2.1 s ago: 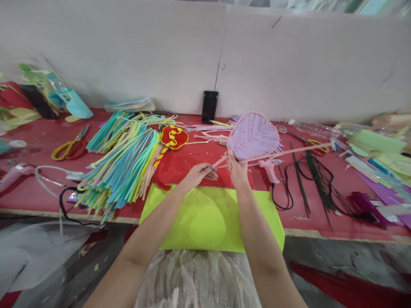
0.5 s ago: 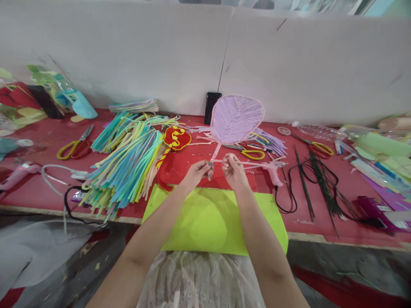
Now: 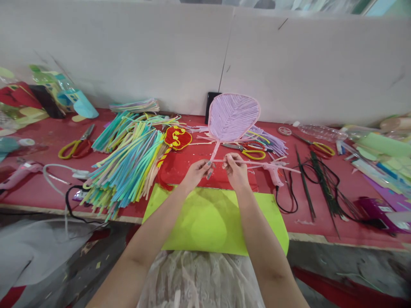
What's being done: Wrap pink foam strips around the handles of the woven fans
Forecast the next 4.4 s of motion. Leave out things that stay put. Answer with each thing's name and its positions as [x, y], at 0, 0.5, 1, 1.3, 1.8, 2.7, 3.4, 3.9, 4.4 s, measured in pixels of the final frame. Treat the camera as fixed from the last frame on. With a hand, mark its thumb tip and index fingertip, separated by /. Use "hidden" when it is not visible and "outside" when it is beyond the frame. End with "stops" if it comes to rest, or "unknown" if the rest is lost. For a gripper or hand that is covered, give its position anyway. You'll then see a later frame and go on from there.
lilac woven fan: [233, 119] [233, 120] [234, 119] [231, 121] [231, 121] [239, 123] [245, 131] [237, 129] [231, 130]
long pink foam strip: [256, 163] [266, 162] [258, 164] [252, 171] [250, 183] [249, 188] [251, 187] [248, 186] [247, 187]
right hand: [228, 156]/[228, 158] [225, 158]/[226, 159] [220, 160]/[221, 161] [222, 162]/[218, 165] [219, 156]/[217, 159] [215, 160]/[215, 161] [217, 159]/[218, 162] [215, 159]/[215, 163] [212, 160]/[214, 164]

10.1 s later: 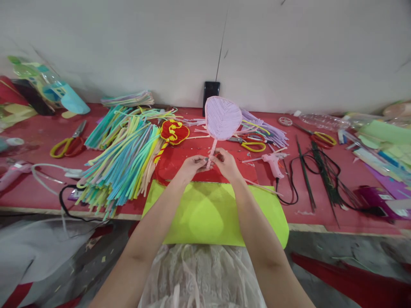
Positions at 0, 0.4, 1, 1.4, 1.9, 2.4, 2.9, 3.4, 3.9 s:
lilac woven fan: [222, 119] [225, 119] [228, 119] [230, 120] [233, 121] [233, 119] [233, 119] [234, 120] [226, 121]

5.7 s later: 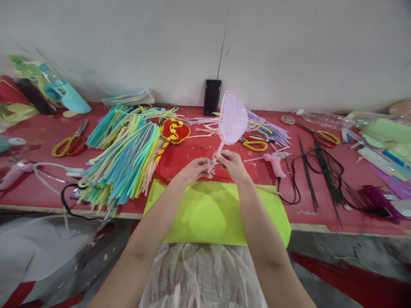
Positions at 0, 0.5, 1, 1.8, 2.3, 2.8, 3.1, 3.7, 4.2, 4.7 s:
long pink foam strip: [257, 187] [257, 187] [257, 187] [254, 183] [252, 182] stops
right hand: [216, 154]/[215, 160] [216, 154]/[214, 159] [218, 152]/[217, 158] [214, 155]/[212, 152] [213, 155]/[211, 149] stops

